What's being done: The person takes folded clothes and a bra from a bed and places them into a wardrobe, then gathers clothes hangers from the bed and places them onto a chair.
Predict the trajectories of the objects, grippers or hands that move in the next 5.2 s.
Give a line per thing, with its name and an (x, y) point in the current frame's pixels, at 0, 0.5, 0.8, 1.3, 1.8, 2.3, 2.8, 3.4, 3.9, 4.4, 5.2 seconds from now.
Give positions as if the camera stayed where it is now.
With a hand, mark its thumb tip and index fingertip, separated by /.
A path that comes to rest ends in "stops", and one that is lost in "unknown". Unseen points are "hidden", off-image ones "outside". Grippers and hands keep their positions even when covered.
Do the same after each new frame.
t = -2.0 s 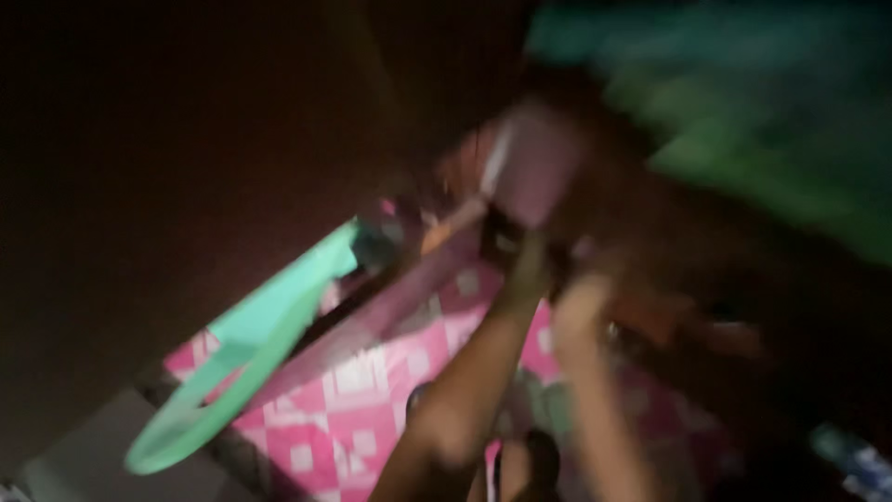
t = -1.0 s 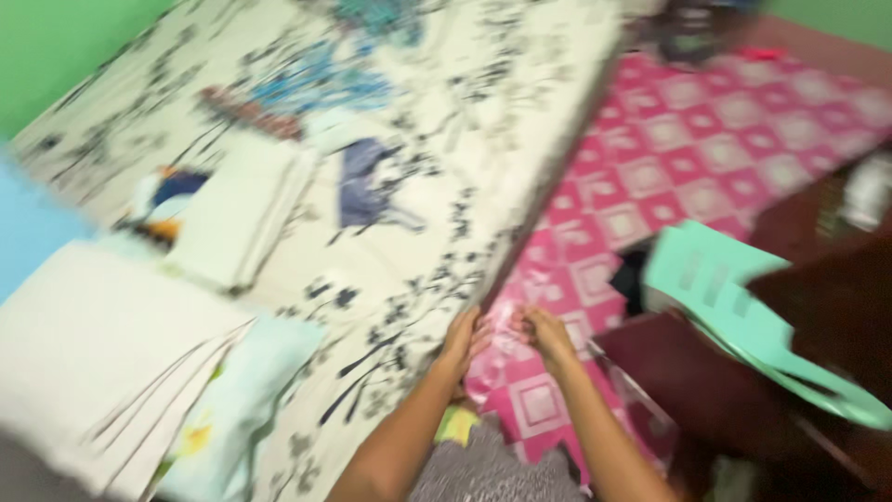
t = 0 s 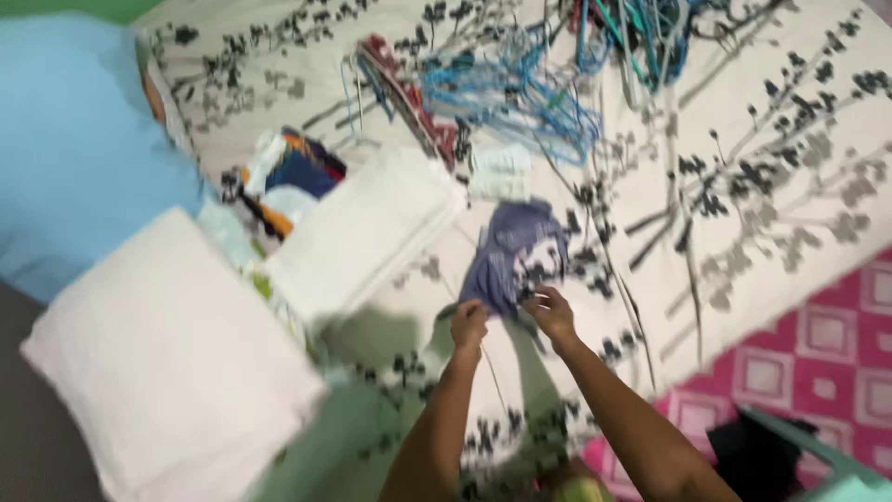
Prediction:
purple bra: (507, 254) (521, 266) (555, 323) (661, 460) outside hidden hidden hidden hidden hidden hidden
left hand: (485, 302)/(482, 298) (517, 294)/(489, 277) (549, 353)/(540, 336) (607, 411)/(598, 401) outside outside unknown
right hand: (526, 308)/(529, 298) (520, 279)/(525, 289) (550, 312)/(537, 321) (655, 446)/(646, 436) outside outside unknown

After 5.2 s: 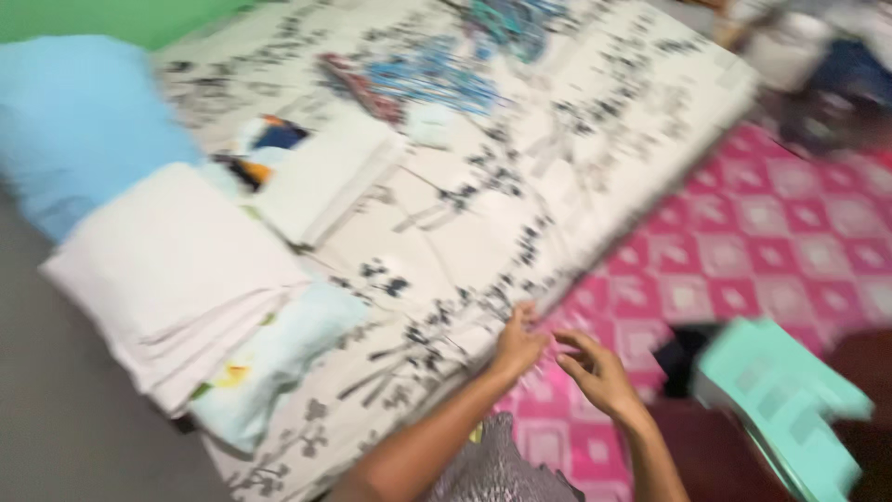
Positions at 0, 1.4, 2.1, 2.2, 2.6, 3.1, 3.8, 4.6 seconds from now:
folded white towel: (328, 174) (331, 186) (372, 236) (370, 244) (368, 233) (427, 269) (416, 286) (416, 286)
folded pinkish-white cloth: hidden hidden (280, 25) (280, 25) (280, 25) (280, 25) (279, 48) outside
left hand: (545, 334)/(533, 304) (320, 214)/(346, 232) (350, 262)/(363, 267) (356, 270)/(371, 278) (366, 258)/(380, 271) (394, 260)/(406, 265) (386, 233)/(405, 248) (341, 194)/(359, 198)
right hand: (558, 359)/(555, 334) (376, 148)/(395, 149) (424, 192)/(421, 190) (416, 190)/(412, 183) (405, 172)/(410, 160) (469, 225)/(478, 234) (369, 181)/(393, 185) (455, 156)/(458, 168)

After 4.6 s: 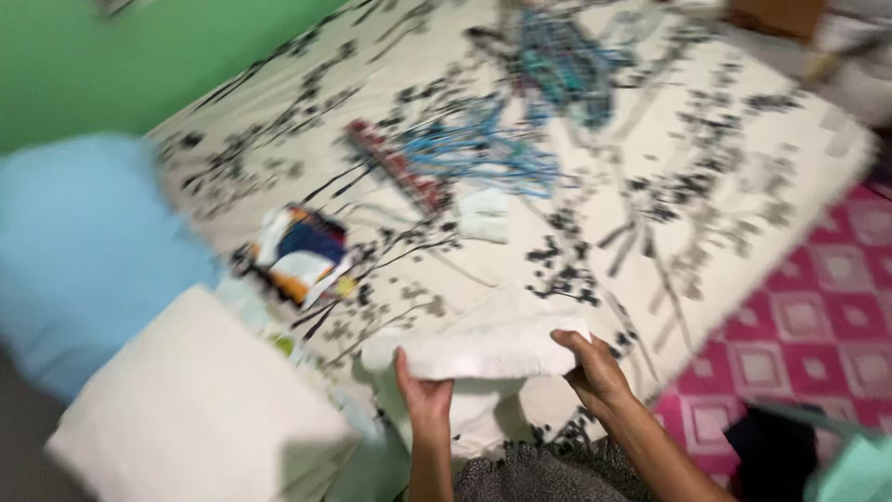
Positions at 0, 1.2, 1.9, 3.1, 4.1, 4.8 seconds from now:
folded pinkish-white cloth: (477, 349) outside outside outside outside outside
left hand: (400, 353)/(417, 341) outside outside outside outside outside
right hand: (556, 336)/(551, 333) outside outside outside outside outside

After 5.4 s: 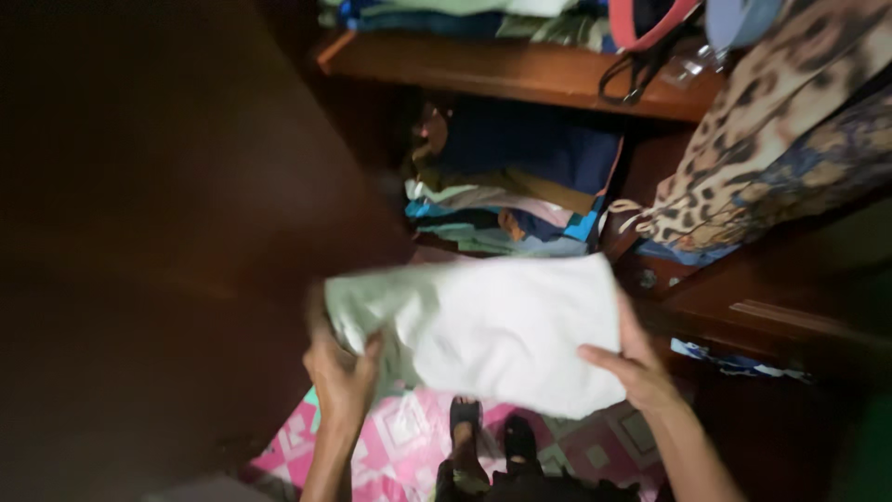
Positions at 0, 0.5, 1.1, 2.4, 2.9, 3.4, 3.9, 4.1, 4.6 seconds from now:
folded pinkish-white cloth: (481, 332) (505, 154) (527, 165) (509, 161) stops
large wooden wardrobe door: (160, 237) (160, 237) (160, 237) (160, 237) (160, 237) (160, 237) (178, 298) (175, 337) (190, 388)
small dark wooden cabinet door: (736, 453) (736, 453) (736, 453) (792, 418) (733, 392) (692, 418) outside stops
left hand: (388, 332)/(343, 293) (391, 136)/(397, 88) (517, 122)/(500, 82) (604, 437)/(608, 409) (548, 455)/(545, 428) (451, 422)/(421, 392) outside outside outside
right hand: (582, 355)/(600, 279) (639, 188)/(622, 151) (587, 179)/(578, 142) (677, 408)/(659, 397) (633, 337)/(628, 327) (636, 353)/(632, 343) (589, 465)/(578, 449) (578, 438)/(569, 421) (555, 229)/(578, 203)

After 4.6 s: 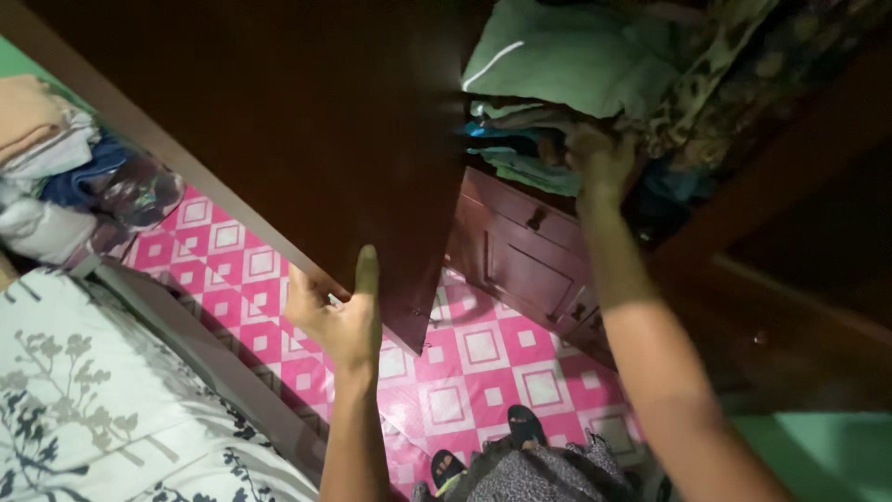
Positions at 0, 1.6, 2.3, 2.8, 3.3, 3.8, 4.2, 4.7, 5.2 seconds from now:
large wooden wardrobe door: (307, 125) outside (562, 205) hidden hidden hidden hidden hidden hidden
left hand: (368, 250)/(342, 258) (721, 231)/(752, 138) (566, 309)/(540, 261) outside outside outside outside/(9, 463) outside outside
right hand: (585, 136)/(609, 120) (776, 116)/(794, 121) unknown

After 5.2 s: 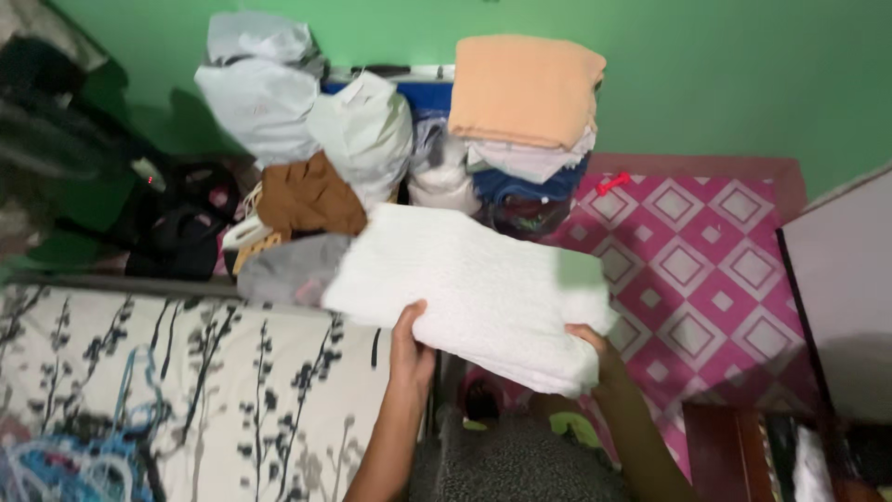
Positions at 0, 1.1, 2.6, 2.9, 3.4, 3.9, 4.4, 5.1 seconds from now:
folded white towel: (471, 296) (532, 47) hidden hidden hidden hidden hidden hidden
left hand: (423, 307)/(421, 296) (522, 79)/(505, 86) outside outside outside outside outside outside
right hand: (566, 333)/(552, 333) (568, 68)/(572, 43) (440, 469)/(433, 472) outside outside outside outside outside

